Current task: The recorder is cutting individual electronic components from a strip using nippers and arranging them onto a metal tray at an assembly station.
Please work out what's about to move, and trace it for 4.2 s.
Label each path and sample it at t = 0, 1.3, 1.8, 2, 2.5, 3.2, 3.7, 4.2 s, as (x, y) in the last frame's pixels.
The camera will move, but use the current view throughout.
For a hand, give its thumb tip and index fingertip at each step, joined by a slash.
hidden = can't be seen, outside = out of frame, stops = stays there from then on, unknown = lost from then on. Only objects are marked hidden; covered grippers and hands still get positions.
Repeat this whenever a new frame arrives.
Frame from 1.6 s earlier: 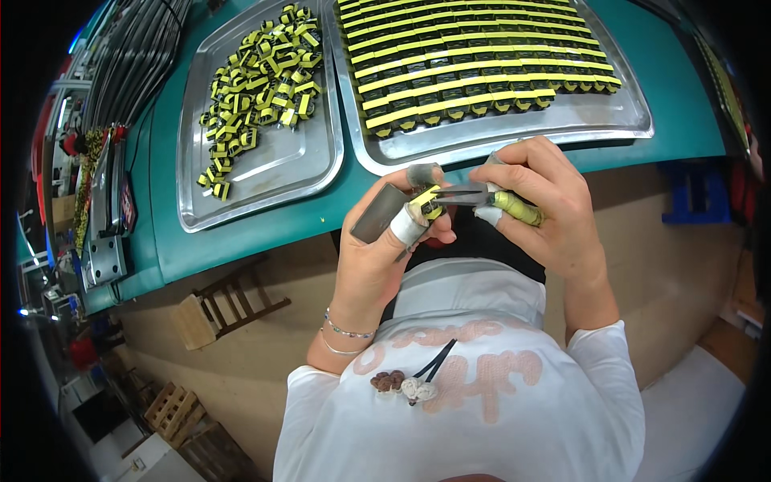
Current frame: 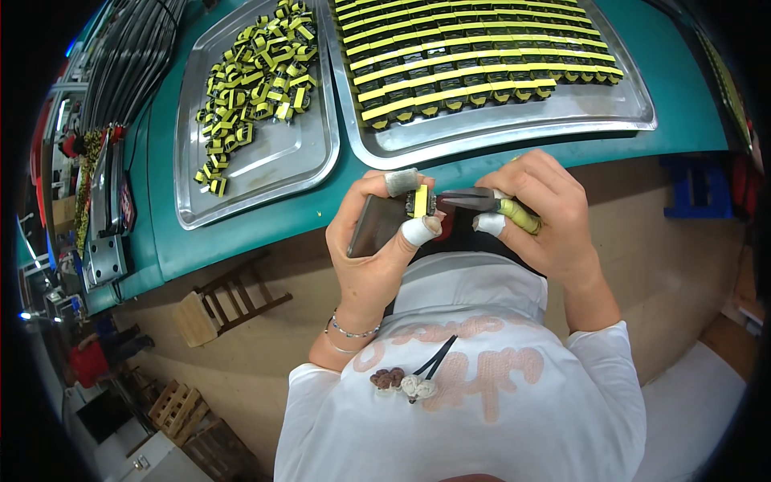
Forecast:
pliers with yellow-taped handles: (494, 202) (500, 193) (477, 188) (486, 191) (494, 209) (482, 218) (486, 210) (490, 198)
dark square metal plate: (376, 225) (380, 222) (383, 233) (375, 229) (374, 220) (377, 231) (378, 231) (395, 227)
yellow and black transformer: (420, 201) (425, 198) (438, 211) (444, 213) (417, 195) (419, 201) (418, 202) (448, 211)
left hand: (440, 224)/(411, 185) (432, 210)/(409, 166) (418, 201)/(410, 160) (407, 202)/(407, 166) (433, 212)/(412, 170) (446, 225)/(406, 186) (440, 221)/(401, 186) (451, 230)/(417, 175)
right hand: (504, 214)/(492, 188) (481, 215)/(480, 184) (452, 218)/(429, 193) (459, 221)/(435, 191) (479, 227)/(478, 189) (485, 225)/(471, 191) (493, 222)/(476, 188) (469, 229)/(457, 189)

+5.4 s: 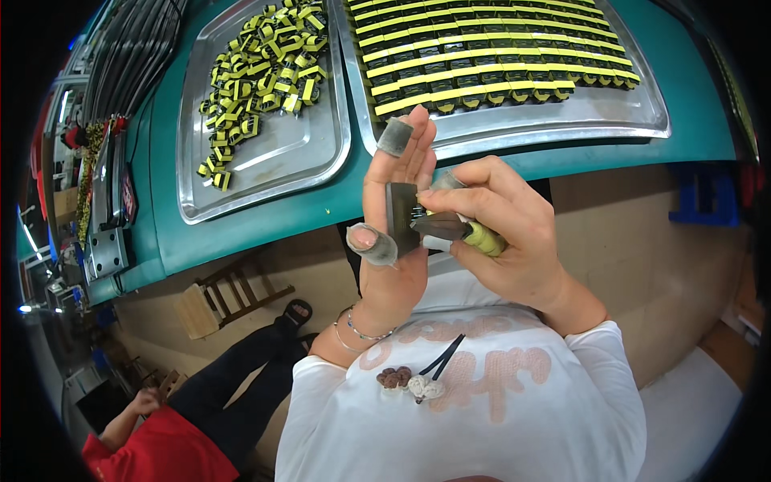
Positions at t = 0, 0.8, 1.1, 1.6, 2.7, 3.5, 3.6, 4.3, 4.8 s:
pliers with yellow-taped handles: (463, 229) (469, 226) (462, 242) (456, 292) (598, 94) (578, 168) (541, 203) (502, 206) (501, 201)
dark square metal plate: (402, 217) (410, 218) (409, 221) hidden (256, 174) (326, 204) (349, 209) (385, 216) (384, 215)
yellow and black transformer: (425, 221) (427, 220) (424, 225) hidden (589, 95) (583, 89) stops
yellow and black transformer: hidden hidden hidden hidden (266, 147) (371, 185) (398, 191) (431, 212) (435, 200)
left hand: (320, 228)/(398, 115) (349, 252)/(408, 119) (351, 249)/(412, 120) (423, 234)/(448, 157) (277, 152)/(262, 127) (355, 199)/(370, 148) (385, 205)/(397, 151) (446, 237)/(428, 173) (429, 211)/(434, 168)
right hand: (464, 236)/(430, 197) (466, 242)/(436, 212) (460, 245)/(430, 215) (451, 263)/(436, 250) (607, 111)/(605, 81) (568, 184)/(559, 155) (527, 215)/(526, 180) (516, 222)/(509, 196) (520, 217)/(507, 187)

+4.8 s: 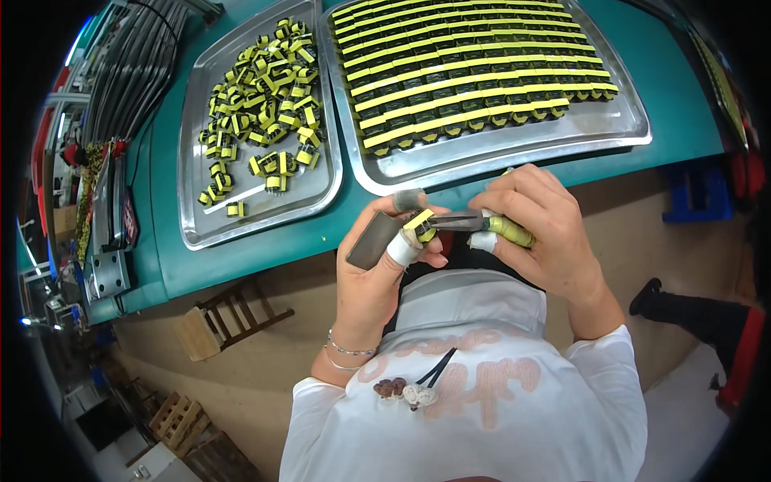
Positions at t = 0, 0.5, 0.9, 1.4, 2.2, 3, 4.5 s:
pliers with yellow-taped handles: (484, 222) (487, 235) (488, 231) (485, 231) (497, 226) (493, 221) (473, 244)
dark square metal plate: (373, 241) (383, 250) (375, 248) (377, 261) (375, 256) (360, 237) (396, 237)
yellow and black transformer: (420, 225) (433, 239) (426, 235) (422, 233) (418, 225) (442, 242) (425, 242)
left hand: (414, 236)/(418, 195) (427, 244)/(434, 211) (424, 245)/(424, 209) (431, 255)/(406, 217) (428, 245)/(402, 207) (279, 243)/(350, 170) (314, 252)/(386, 141)
right hand: (503, 235)/(489, 209) (502, 241)/(489, 217) (498, 243)/(488, 214) (499, 239)/(487, 217) (497, 239)/(493, 214) (457, 258)/(449, 215) (467, 254)/(437, 224)

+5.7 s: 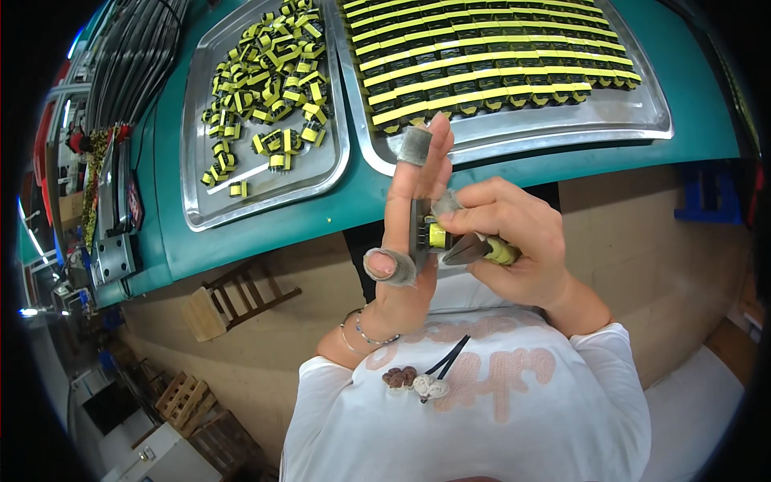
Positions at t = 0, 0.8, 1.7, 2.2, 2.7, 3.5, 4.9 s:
pliers with yellow-taped handles: (478, 247) (472, 255) (441, 277) (622, 182) (616, 95) (641, 109) (501, 212)
dark square metal plate: (418, 233) (417, 231) hidden hidden (257, 180) (342, 211) (391, 226)
yellow and black transformer: (436, 235) (435, 239) (537, 184) (592, 152) (601, 93) stops
yellow and black transformer: (273, 141) (273, 141) (273, 141) (273, 141) (269, 146) (388, 187) (446, 211)
left hand: (355, 270)/(417, 123) (361, 242)/(432, 133) (404, 221)/(445, 160) (273, 171)/(254, 141) (273, 166)/(267, 143) (383, 199)/(370, 154) (438, 216)/(450, 185)
right hand: (474, 249)/(450, 221) (468, 250)/(443, 226) (449, 256)/(431, 242) (592, 171)/(606, 136) (626, 112)/(621, 83) (632, 113)/(636, 94) (516, 218)/(502, 192)

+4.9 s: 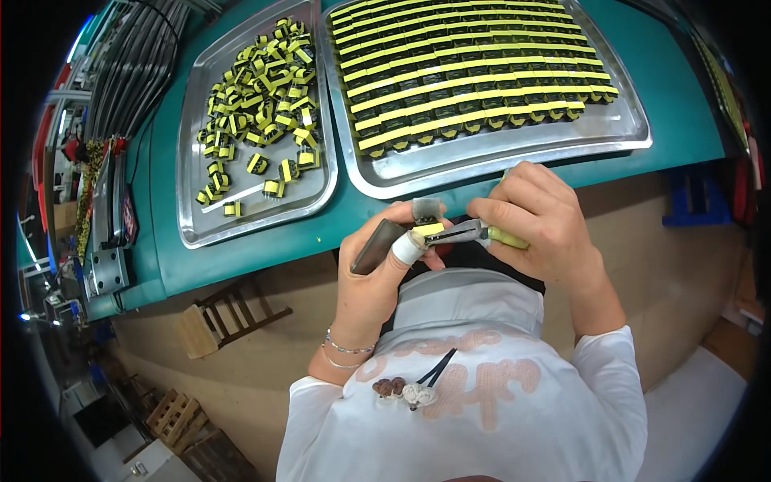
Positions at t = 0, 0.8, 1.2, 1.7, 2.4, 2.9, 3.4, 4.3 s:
dark square metal plate: (377, 246) (375, 253) (383, 258) (382, 259) (368, 242) (378, 249) (378, 248) (391, 255)
yellow and black transformer: (428, 231) (420, 228) (425, 227) (421, 228) (422, 232) (429, 238) (427, 235) (450, 251)
left hand: (420, 236)/(432, 206) (430, 247)/(409, 207) (436, 248)/(411, 212) (434, 247)/(408, 214) (398, 227)/(425, 203) (416, 232)/(430, 212) (420, 238)/(425, 207) (416, 236)/(420, 207)
right hand: (497, 236)/(482, 211) (491, 240)/(483, 211) (501, 244)/(492, 220) (493, 248)/(488, 225) (485, 253)/(486, 226) (499, 254)/(486, 228) (499, 250)/(489, 228) (459, 266)/(439, 228)

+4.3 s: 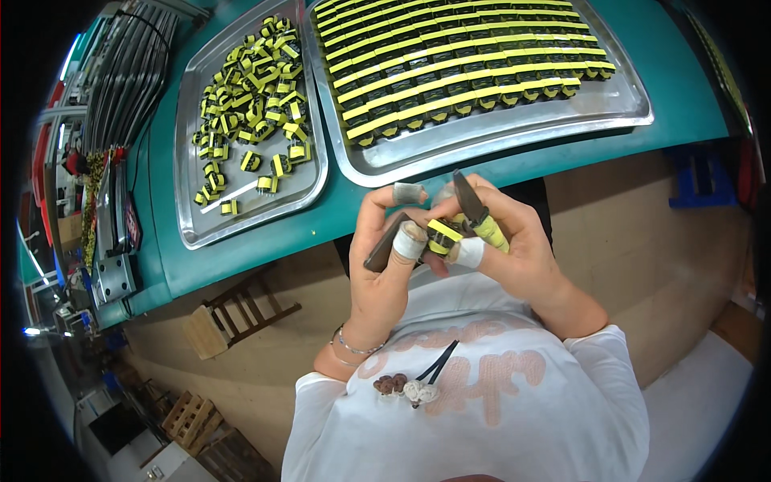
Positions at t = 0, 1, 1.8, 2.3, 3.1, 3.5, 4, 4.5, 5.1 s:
pliers with yellow-taped handles: (478, 216) (447, 257) (447, 248) (466, 246) (437, 296) (578, 225) (617, 100) (583, 79) (633, 378)
dark square metal plate: (384, 243) (381, 243) (390, 244) (407, 256) (330, 253) (305, 252) (256, 194) stops
yellow and black transformer: (443, 237) (413, 244) (410, 241) (427, 247) (506, 217) (546, 201) (599, 94) hidden hidden
left hand: (408, 223)/(413, 194) (301, 258)/(371, 145) (317, 259)/(382, 145) (378, 352)/(386, 149) (404, 231)/(439, 186) (315, 215)/(317, 175) (263, 187)/(262, 159) (268, 177)/(261, 161) (271, 182)/(262, 164)
right hand: (454, 252)/(433, 214) (441, 255)/(411, 228) (445, 258)/(418, 230) (458, 250)/(422, 234) (443, 271)/(424, 263) (554, 213)/(563, 187) (621, 114)/(621, 84) (593, 93)/(591, 71) outside/(555, 394)

